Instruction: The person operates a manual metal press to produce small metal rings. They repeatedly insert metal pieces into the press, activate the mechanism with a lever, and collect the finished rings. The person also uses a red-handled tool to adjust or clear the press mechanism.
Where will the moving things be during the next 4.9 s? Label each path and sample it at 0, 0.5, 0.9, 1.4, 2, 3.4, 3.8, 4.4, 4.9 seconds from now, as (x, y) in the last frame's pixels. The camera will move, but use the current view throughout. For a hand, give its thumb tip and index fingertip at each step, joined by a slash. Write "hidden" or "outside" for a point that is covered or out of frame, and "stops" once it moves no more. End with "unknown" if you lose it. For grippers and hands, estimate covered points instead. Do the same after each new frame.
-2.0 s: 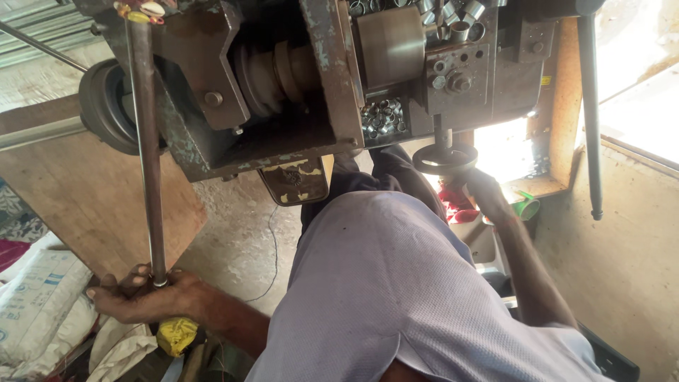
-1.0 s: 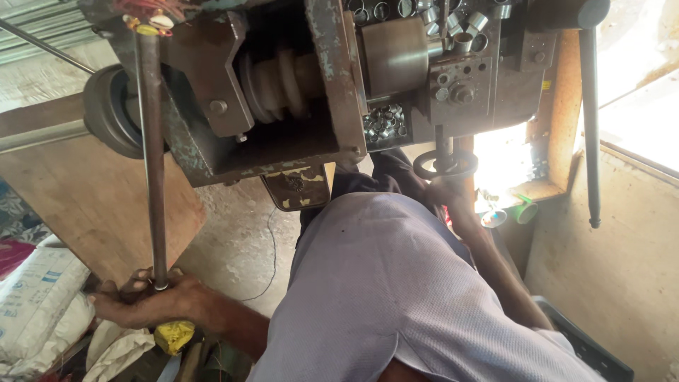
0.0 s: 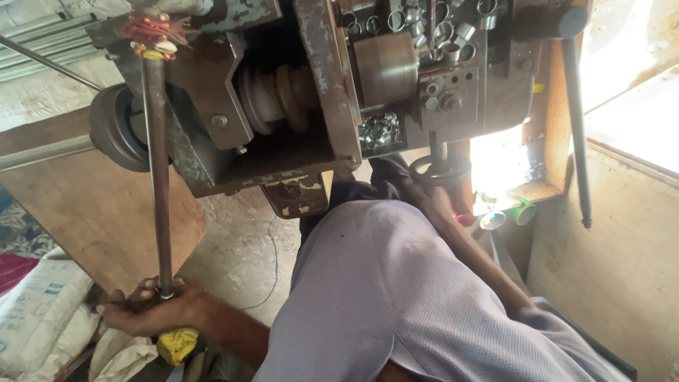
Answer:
long steel lever with tassel: (159, 172) (154, 169) (149, 167) (147, 173) (143, 173) (141, 166) (141, 171) (140, 167) (139, 164)
left hand: (100, 315)/(118, 292) (98, 312)/(117, 291) (88, 322)/(109, 296) (86, 314)/(112, 297) stops
right hand: (416, 172)/(417, 168) (408, 174)/(409, 166) (398, 187)/(403, 166) (420, 197)/(433, 195) (489, 156)/(451, 168) (438, 188)/(437, 175) (450, 166)/(433, 172) (491, 152)/(452, 158) (431, 164)/(427, 163)

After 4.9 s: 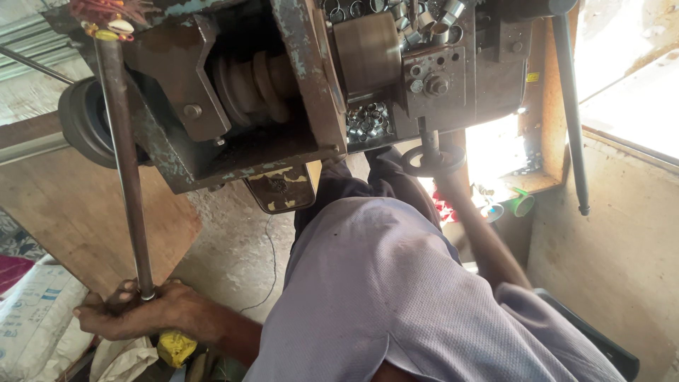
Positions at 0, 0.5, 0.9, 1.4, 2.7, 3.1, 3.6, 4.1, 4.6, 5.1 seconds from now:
left hand: (75, 315)/(100, 299) (82, 318)/(106, 290) (72, 319)/(98, 298) (75, 318)/(103, 303) (90, 312)/(114, 289) (71, 312)/(97, 295) (69, 314)/(98, 298) (75, 315)/(98, 298) (71, 316)/(95, 299) (69, 320)/(100, 306)
right hand: (425, 156)/(421, 156) (424, 162)/(429, 161) (444, 158)/(436, 159) (477, 148)/(441, 155) (427, 165)/(431, 163) (432, 166)/(428, 160) (474, 146)/(443, 156) (462, 152)/(440, 156) (446, 179)/(436, 187) (404, 169)/(409, 157)

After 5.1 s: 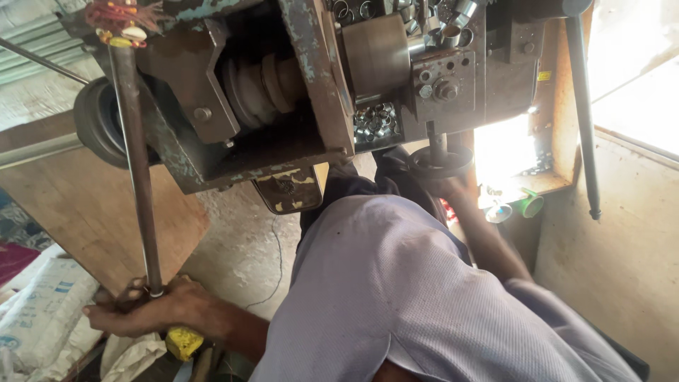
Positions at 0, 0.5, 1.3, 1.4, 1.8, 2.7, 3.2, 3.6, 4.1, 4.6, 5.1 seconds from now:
left hand: (83, 313)/(113, 300) (79, 309)/(106, 292) (87, 310)/(112, 294) (88, 312)/(111, 293) (88, 309)/(106, 289) (88, 307)/(108, 291) (86, 306)/(109, 289) (87, 309)/(110, 292) (88, 311)/(106, 292) (101, 307)/(122, 286) (84, 309)/(103, 291)
right hand: (413, 170)/(418, 159) (423, 179)/(420, 175) (494, 147)/(452, 155) (491, 149)/(452, 160) (436, 161)/(431, 163) (448, 164)/(440, 160) (492, 150)/(455, 162) (493, 146)/(455, 154) (432, 163)/(434, 161) (440, 171)/(443, 158) (412, 171)/(415, 161)

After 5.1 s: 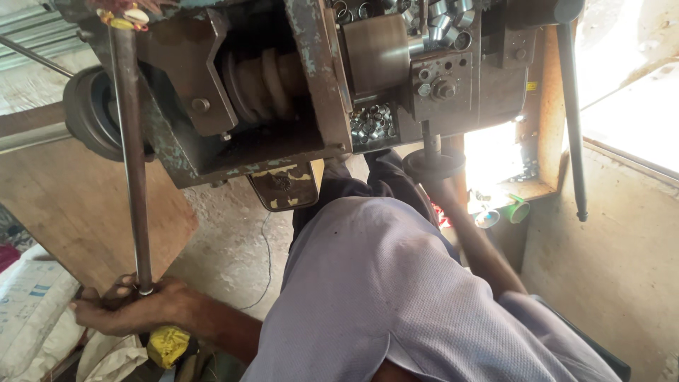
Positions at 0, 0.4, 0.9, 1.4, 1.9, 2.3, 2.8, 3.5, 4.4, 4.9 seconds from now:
left hand: (71, 310)/(91, 291) (73, 311)/(94, 292) (75, 314)/(89, 294) (71, 312)/(100, 297) (80, 313)/(104, 295) (70, 316)/(91, 294) (73, 310)/(93, 292) (74, 312)/(95, 290) (71, 309)/(99, 296) (71, 309)/(90, 293)
right hand: (407, 171)/(410, 162) (482, 151)/(449, 165) (490, 146)/(459, 167) (443, 164)/(438, 162) (421, 164)/(427, 154) (428, 160)/(429, 160) (485, 150)/(450, 164) (406, 165)/(409, 168) (439, 176)/(439, 171) (476, 154)/(444, 167)

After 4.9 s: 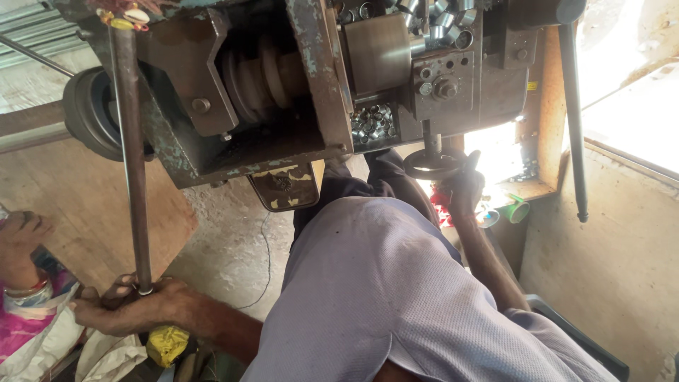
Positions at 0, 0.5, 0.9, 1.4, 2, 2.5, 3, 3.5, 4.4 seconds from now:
left hand: (71, 308)/(90, 292) (75, 309)/(94, 293) (75, 313)/(96, 290) (84, 307)/(104, 289) (70, 305)/(89, 289) (69, 307)/(98, 290) (73, 307)/(94, 293) stops
right hand: (478, 156)/(445, 168) (492, 150)/(462, 174) (411, 166)/(410, 163) (413, 162)/(412, 160) (428, 177)/(423, 167) (485, 152)/(454, 178) (483, 157)/(449, 174) (448, 188)/(438, 188) (414, 174)/(413, 169)

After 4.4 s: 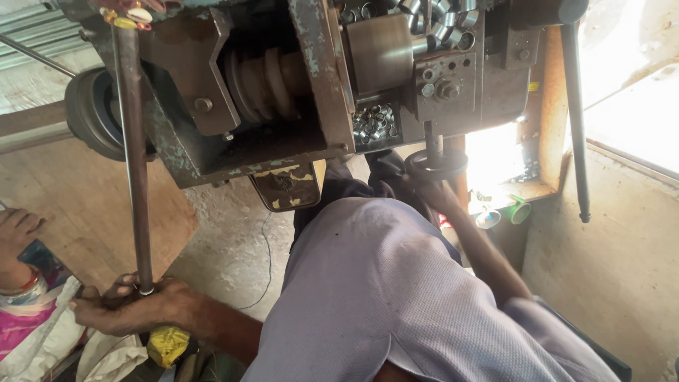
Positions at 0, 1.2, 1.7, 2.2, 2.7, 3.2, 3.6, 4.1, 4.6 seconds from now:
left hand: (70, 308)/(91, 288) (74, 306)/(95, 287) (90, 306)/(113, 286) (70, 308)/(90, 288) (73, 307)/(98, 291) (77, 307)/(104, 294) (73, 311)/(93, 289) (69, 316)/(90, 294) (69, 306)/(93, 292)
right hand: (415, 174)/(413, 169) (420, 161)/(420, 162) (429, 165)/(428, 159) (428, 157)/(427, 157) (487, 148)/(456, 173) (475, 158)/(453, 162) (459, 164)/(449, 160) (422, 162)/(425, 155) (410, 176)/(410, 167)

